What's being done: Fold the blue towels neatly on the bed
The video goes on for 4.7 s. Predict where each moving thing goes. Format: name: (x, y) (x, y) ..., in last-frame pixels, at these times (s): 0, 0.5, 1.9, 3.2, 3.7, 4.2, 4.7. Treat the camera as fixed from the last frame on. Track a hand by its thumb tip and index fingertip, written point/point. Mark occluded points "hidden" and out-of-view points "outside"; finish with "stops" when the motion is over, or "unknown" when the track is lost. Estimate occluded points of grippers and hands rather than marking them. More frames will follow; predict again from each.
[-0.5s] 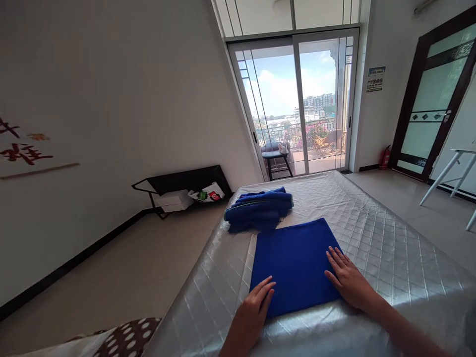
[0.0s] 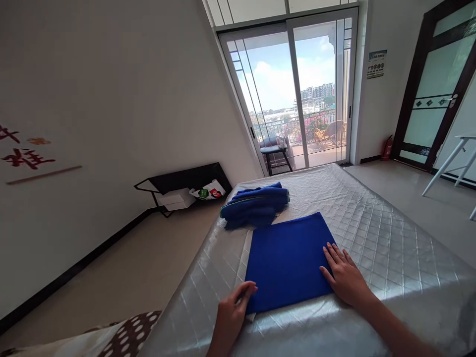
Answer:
blue towel: (290, 260) (290, 260) (290, 260) (283, 260) (312, 245) (318, 237) (324, 217)
left hand: (254, 286)/(256, 287) (328, 255)/(330, 247) (315, 229)/(315, 218) (245, 239)/(246, 232) (247, 240)/(246, 233) stops
right hand: (320, 265)/(321, 247) (323, 263)/(321, 248) (312, 224)/(313, 216) (289, 252)/(294, 234) (317, 231)/(318, 218) (317, 213)/(319, 204) (323, 198)/(326, 192)

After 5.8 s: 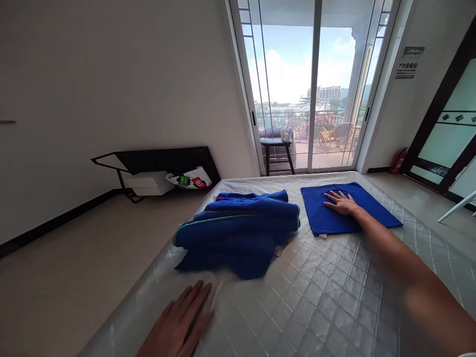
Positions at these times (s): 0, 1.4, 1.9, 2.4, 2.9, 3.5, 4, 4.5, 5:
blue towel: (228, 258) (210, 329) outside outside outside outside hidden hidden outside
left hand: (200, 318)/(210, 287) (215, 341)/(228, 314) outside outside outside outside/(111, 354) unknown
right hand: (323, 202)/(323, 193) (223, 331)/(240, 328) outside outside outside outside unknown

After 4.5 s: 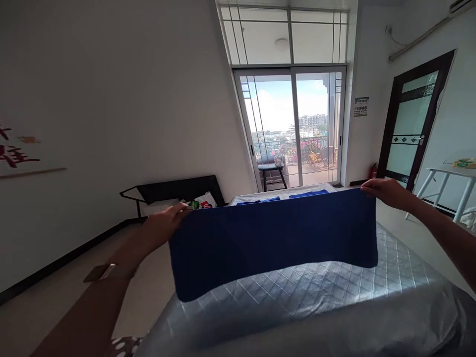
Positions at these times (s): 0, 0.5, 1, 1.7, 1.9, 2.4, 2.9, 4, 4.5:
blue towel: (275, 238) (282, 250) (287, 264) (283, 264) stops
left hand: (190, 207)/(189, 213) (210, 289)/(211, 291) (198, 310)/(204, 310) (234, 255)/(230, 246) stops
right hand: (358, 187)/(359, 192) (371, 248)/(366, 252) (363, 258)/(360, 266) (325, 230)/(324, 223) (331, 227)/(331, 220) (279, 237)/(279, 228) (306, 235)/(308, 227) (298, 240)/(301, 230) (327, 226)/(327, 219)

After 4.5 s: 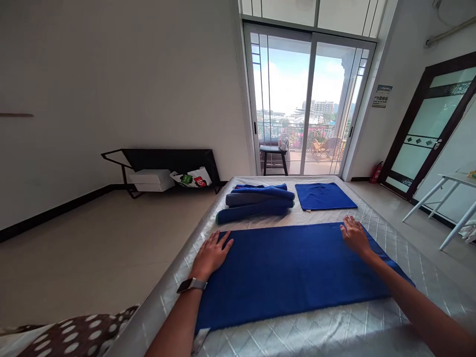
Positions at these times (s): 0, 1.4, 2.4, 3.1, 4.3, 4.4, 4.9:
left hand: (229, 240)/(227, 230) (230, 239)/(228, 230) (228, 240)/(226, 230) (227, 242)/(226, 231) (239, 242)/(239, 235) (248, 253)/(249, 242) (199, 299)/(207, 279)
right hand: (341, 226)/(340, 217) (286, 274)/(285, 252) (353, 248)/(353, 236) (349, 225)/(350, 218) (341, 228)/(344, 220) stops

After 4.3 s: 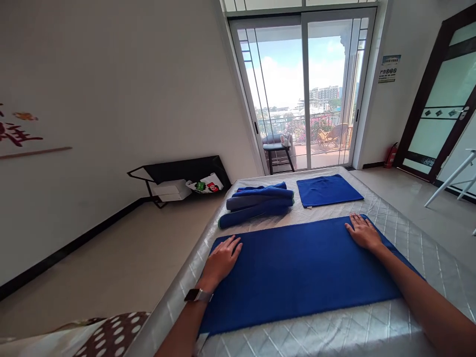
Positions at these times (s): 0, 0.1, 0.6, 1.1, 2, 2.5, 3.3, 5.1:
blue towel: (301, 269) (301, 269) (301, 269) (301, 269) (301, 269) (301, 269) (301, 269) (286, 269)
left hand: (240, 245)/(240, 237) (249, 256)/(251, 244) (206, 302)/(213, 282) (232, 244)/(229, 235) (229, 246)/(231, 236) (227, 246)/(231, 237) (227, 249)/(232, 238) (404, 283)/(408, 281)
right hand: (345, 223)/(349, 214) (345, 223)/(349, 214) (345, 223)/(348, 213) (346, 223)/(349, 214) (297, 235)/(299, 223) (365, 221)/(366, 213) (383, 250)/(379, 236) (347, 202)/(349, 206)

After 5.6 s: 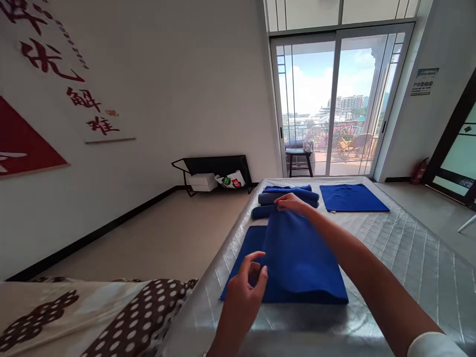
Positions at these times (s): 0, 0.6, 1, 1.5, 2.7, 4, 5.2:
blue towel: (296, 260) (279, 268) (281, 264) (306, 258) (336, 271) (345, 274) (334, 216)
left hand: (266, 266)/(266, 257) (223, 290)/(225, 291) (222, 290)/(225, 287) (254, 267)/(248, 262) (301, 277)/(296, 280) (285, 281)/(283, 274) (279, 194)/(272, 194)
right hand: (276, 204)/(273, 205) (251, 227)/(249, 226) (261, 213)/(257, 213) (345, 200)/(339, 197) (311, 220)/(305, 218) (433, 301)/(416, 291) (397, 190)/(388, 190)

